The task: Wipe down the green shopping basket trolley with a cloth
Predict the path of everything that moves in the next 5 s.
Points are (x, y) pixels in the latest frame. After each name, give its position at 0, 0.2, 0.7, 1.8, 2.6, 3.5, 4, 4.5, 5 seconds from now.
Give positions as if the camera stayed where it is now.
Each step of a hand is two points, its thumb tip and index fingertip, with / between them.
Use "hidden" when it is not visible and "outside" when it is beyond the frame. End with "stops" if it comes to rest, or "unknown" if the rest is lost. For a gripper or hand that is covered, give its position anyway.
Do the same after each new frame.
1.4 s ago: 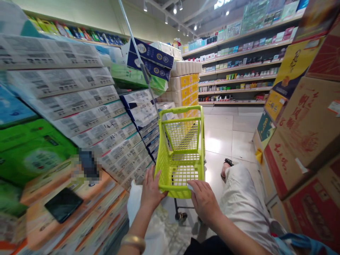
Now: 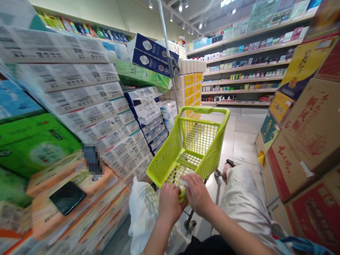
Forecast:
green shopping basket trolley: (189, 152) (189, 152) (185, 152) (184, 153) (187, 162) (189, 163) (188, 163) (184, 162) (185, 166)
small white cloth: (185, 183) (182, 187) (179, 192) (180, 186) (184, 196) (182, 197) (193, 181) stops
left hand: (182, 196)/(181, 196) (181, 196)/(180, 196) (181, 196)/(179, 196) (183, 197)/(180, 197) (183, 211)/(178, 211) (183, 209)/(178, 208) (184, 207)/(179, 207) (184, 206)/(177, 210) (180, 212)/(173, 218)
right hand: (188, 186)/(180, 177) (186, 189)/(177, 181) (184, 194)/(174, 185) (185, 188)/(177, 182) (185, 198)/(178, 191) (184, 199)/(176, 192) (191, 183)/(185, 175) stops

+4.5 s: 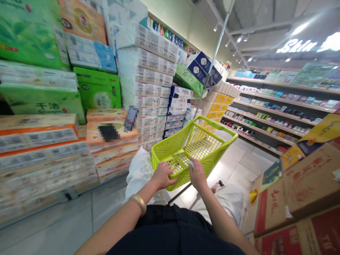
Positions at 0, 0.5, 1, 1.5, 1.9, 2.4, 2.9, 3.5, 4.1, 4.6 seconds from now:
small white cloth: (191, 164) (193, 164) (184, 165) (183, 166) (184, 166) (179, 169) (178, 170) (171, 176) (172, 174) (177, 172)
right hand: (188, 166)/(186, 159) (190, 165)/(188, 159) (183, 169)/(180, 162) (183, 169)/(179, 163) (182, 169)/(178, 163) (179, 171)/(175, 165) (179, 172)/(175, 166) (174, 177)/(169, 171) (175, 176)/(169, 169) (178, 173)/(173, 167)

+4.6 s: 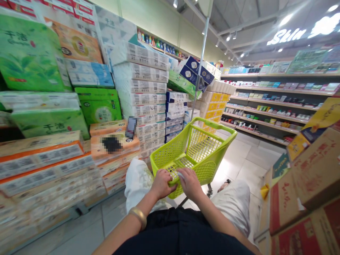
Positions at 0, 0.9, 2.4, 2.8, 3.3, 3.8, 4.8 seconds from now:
green shopping basket trolley: (192, 155) (192, 156) (190, 156) (194, 156) (202, 161) stops
small white cloth: (180, 175) (174, 178) (171, 166) (173, 165) (174, 167) (201, 162) (198, 164)
left hand: (177, 184)/(171, 186) (177, 184)/(171, 186) (157, 178)/(157, 176) (158, 177)/(159, 174) (170, 174)/(173, 158) (173, 179)/(177, 169) (174, 181)/(177, 170)
right hand: (182, 176)/(176, 170) (179, 178)/(173, 173) (173, 168)/(169, 164) (174, 167)/(171, 164) (175, 170)/(172, 165) (200, 164)/(197, 159) (196, 166)/(195, 160)

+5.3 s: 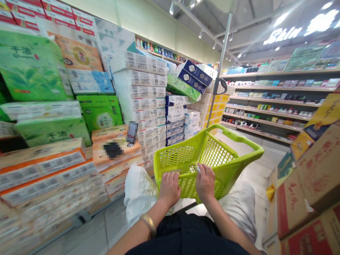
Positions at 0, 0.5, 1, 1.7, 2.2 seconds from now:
small white cloth: (198, 169) (196, 169) (193, 170) (196, 169) (190, 170)
right hand: (198, 172)/(196, 164) (197, 173)/(193, 165) (195, 174)/(191, 167) (197, 176)/(193, 166) (194, 176)/(188, 166)

